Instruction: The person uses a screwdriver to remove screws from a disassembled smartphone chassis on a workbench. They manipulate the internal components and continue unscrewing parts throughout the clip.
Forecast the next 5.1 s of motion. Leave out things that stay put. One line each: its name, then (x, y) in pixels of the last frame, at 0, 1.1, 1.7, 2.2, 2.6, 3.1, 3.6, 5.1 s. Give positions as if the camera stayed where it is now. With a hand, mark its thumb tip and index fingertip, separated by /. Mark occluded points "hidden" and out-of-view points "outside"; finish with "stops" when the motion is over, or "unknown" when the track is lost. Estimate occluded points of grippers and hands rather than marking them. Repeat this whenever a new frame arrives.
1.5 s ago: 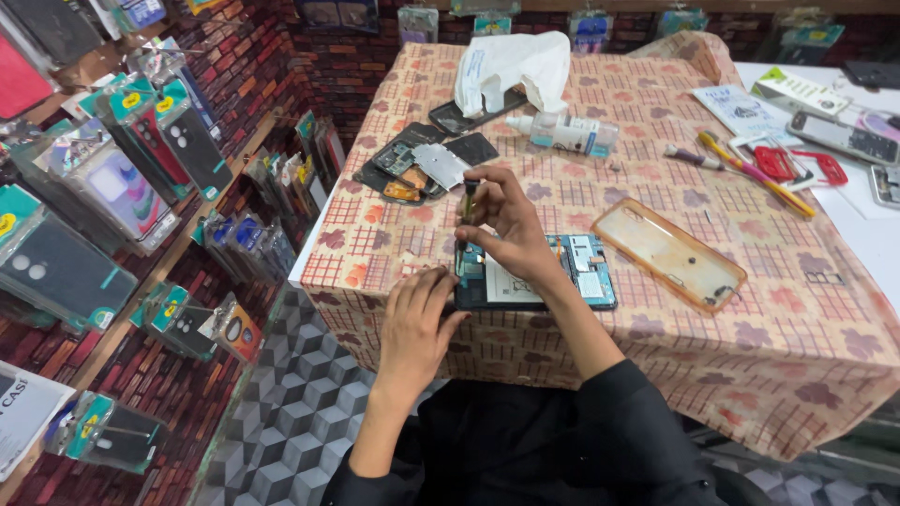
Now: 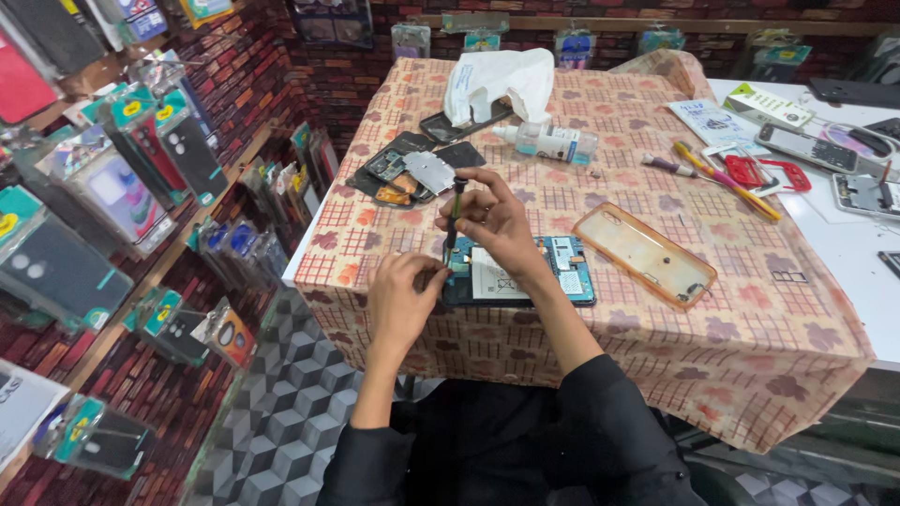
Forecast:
green and black precision screwdriver: (453, 221) (465, 208) (483, 197) (485, 199) (481, 195) (465, 208) (461, 211) (454, 216)
left hand: (444, 273)/(438, 272) (447, 269)/(439, 265) (515, 261)/(510, 246) (637, 230)/(644, 225) (479, 236)/(485, 220) (447, 297)/(442, 268) (453, 303)/(440, 268) (452, 303)/(440, 268)
right hand: (453, 227)/(460, 174) (457, 219)/(474, 166) (472, 203)/(499, 159) (475, 203)/(501, 161) (469, 206)/(494, 157) (451, 218)/(470, 170) (448, 222)/(468, 173) (445, 231)/(453, 179)

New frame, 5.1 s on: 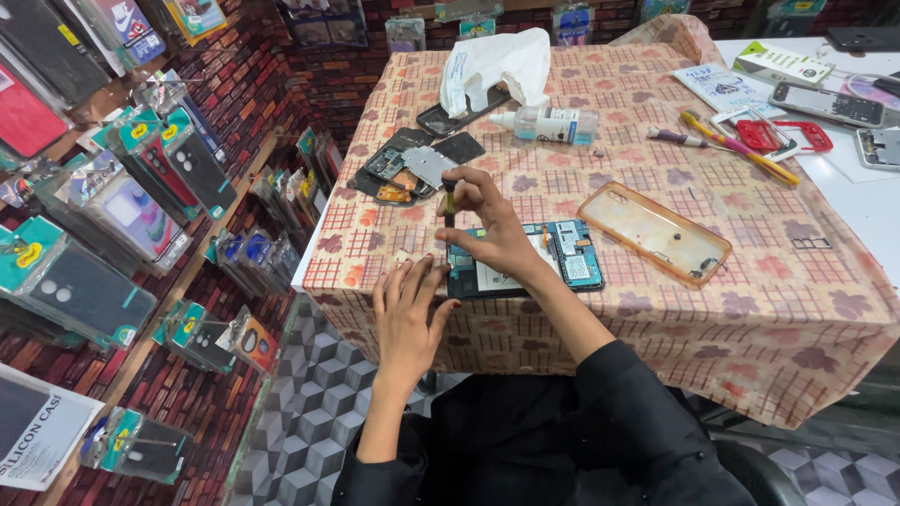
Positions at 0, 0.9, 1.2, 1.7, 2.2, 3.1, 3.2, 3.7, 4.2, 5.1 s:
green and black precision screwdriver: (450, 214) (456, 207) (454, 211) (457, 209) (453, 211) (477, 188) (476, 189) (478, 187) (628, 159) (732, 153)
left hand: (456, 301)/(442, 266) (457, 301)/(443, 266) (432, 285)/(440, 264) (439, 258)/(444, 251) (445, 258)/(441, 252) (447, 257)/(442, 255) (448, 257)/(443, 254) (436, 246)/(432, 244) (439, 238)/(436, 233) (612, 212)/(599, 204)
right hand: (443, 229)/(446, 176) (451, 216)/(460, 170) (448, 227)/(454, 175) (445, 225)/(455, 170) (453, 221)/(454, 170) (470, 198)/(496, 142) (471, 199)/(495, 144) (470, 195)/(498, 142) (612, 167)/(665, 126) (715, 154)/(780, 128)

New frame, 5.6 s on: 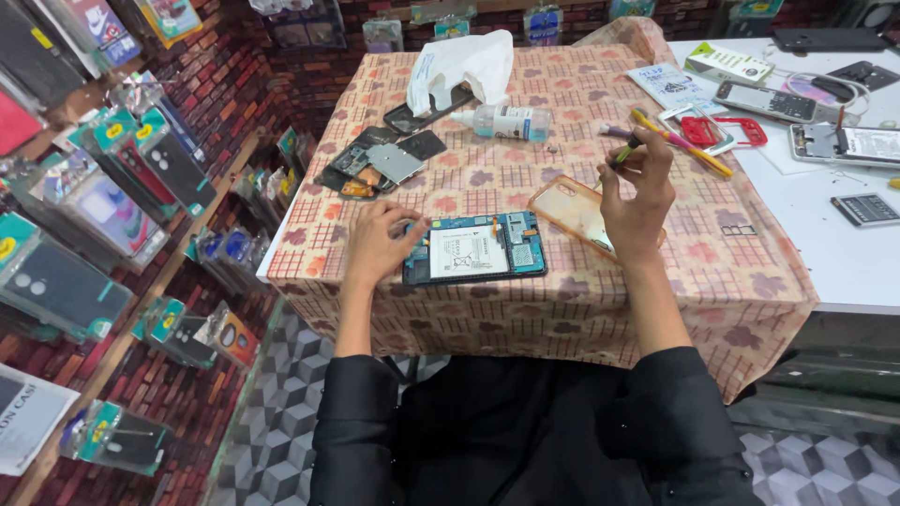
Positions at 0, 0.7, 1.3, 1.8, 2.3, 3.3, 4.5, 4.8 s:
green and black precision screwdriver: (620, 157) (584, 174) (567, 187) stops
left hand: (427, 227)/(416, 223) (438, 254)/(415, 225) (438, 250)/(412, 224) (434, 251)/(411, 226) (435, 249)/(414, 226) (497, 202)/(489, 204) (514, 213)/(507, 208) (505, 209)/(507, 204)
right hand: (604, 165)/(640, 129) (572, 182)/(610, 136) (559, 197)/(589, 148) (561, 194)/(600, 152) (560, 197)/(596, 152) (557, 192)/(595, 148) stops

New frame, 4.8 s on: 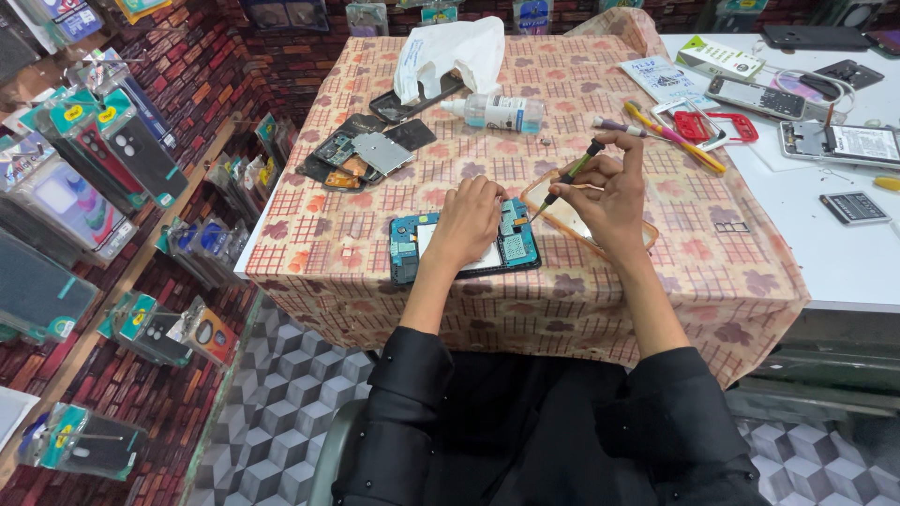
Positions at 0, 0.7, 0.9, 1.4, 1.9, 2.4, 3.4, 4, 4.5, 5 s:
green and black precision screwdriver: (565, 180) (570, 182) (567, 181) (567, 180) (567, 183) (564, 183) (565, 182) (581, 172) (591, 168) (594, 168)
left hand: (498, 205)/(499, 199) (449, 191)/(452, 208) (451, 197)/(443, 211) (452, 196)/(445, 198) (429, 180)/(437, 191) (434, 180)/(437, 192) (476, 291)/(460, 210) (478, 286)/(470, 184) (479, 287)/(465, 176) (479, 291)/(472, 190)
right hand: (555, 187)/(598, 142) (559, 187)/(602, 143) (558, 186)/(603, 142) (557, 187)/(600, 142) (556, 188)/(599, 143) (555, 189)/(596, 144) (556, 188)/(598, 143) (573, 177)/(623, 137) (579, 172)/(637, 132) (584, 172)/(641, 129)

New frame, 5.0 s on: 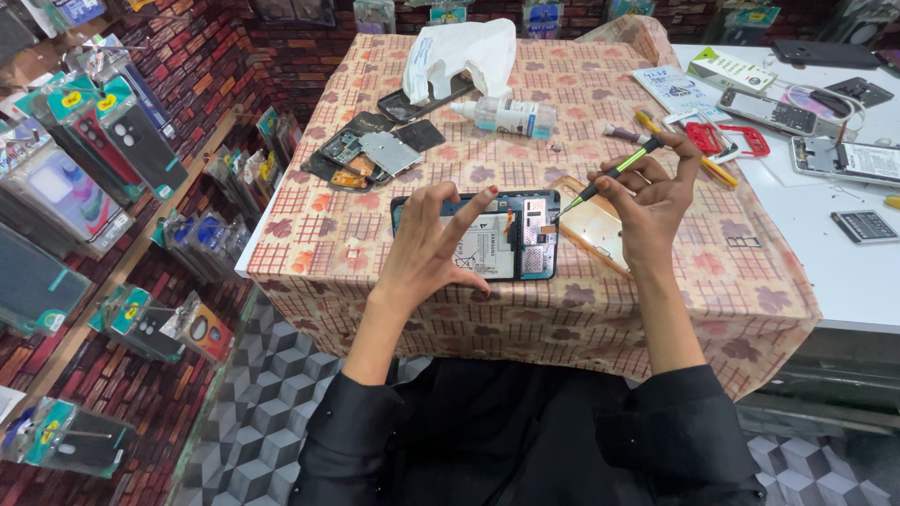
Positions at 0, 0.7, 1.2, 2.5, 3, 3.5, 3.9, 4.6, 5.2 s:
green and black precision screwdriver: (609, 176) (595, 193) (578, 229) (569, 219) (569, 226) stops
left hand: (487, 296)/(487, 194) (487, 289)/(477, 221) (497, 273)/(481, 224) (504, 261)/(508, 200) (506, 267)/(511, 198) (519, 256)/(512, 200) (474, 246)/(427, 187) (469, 243)/(424, 204) (412, 215)/(398, 193)
right hand: (599, 179)/(659, 138) (600, 189)/(615, 146) (578, 216)/(558, 215) (559, 233)/(550, 214) (563, 231)/(547, 218) (557, 222)/(548, 210) (557, 226)/(546, 208) (555, 239)/(545, 209) (555, 219)/(539, 207)

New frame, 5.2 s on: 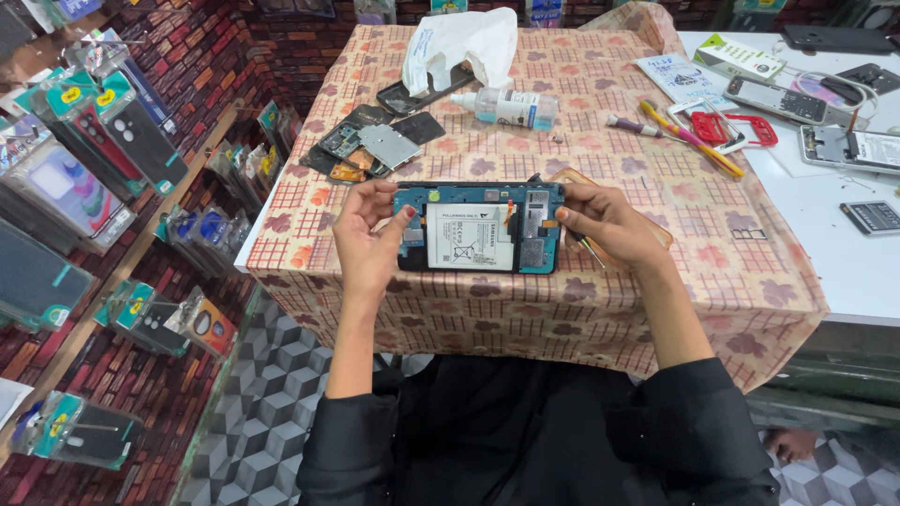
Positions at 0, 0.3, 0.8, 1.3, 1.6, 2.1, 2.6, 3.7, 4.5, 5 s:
green and black precision screwdriver: (570, 222) (565, 224) (564, 223) (565, 223) (562, 223) (564, 217) (557, 209) (551, 196) stops
left hand: (410, 211)/(395, 188) (407, 207)/(396, 192) (404, 204)/(394, 194) (409, 207)/(390, 179) (402, 197)/(402, 183) (407, 201)/(403, 176) (410, 202)/(419, 189) (401, 200)/(406, 185) (406, 199)/(399, 177) (382, 197)/(394, 178)
right hand: (555, 213)/(539, 202) (556, 212)/(536, 203) (555, 212)/(535, 202) (555, 212)/(537, 203) (560, 209)/(539, 201) (547, 228)/(538, 197) (548, 265)/(542, 196) (531, 276)/(529, 167) stops

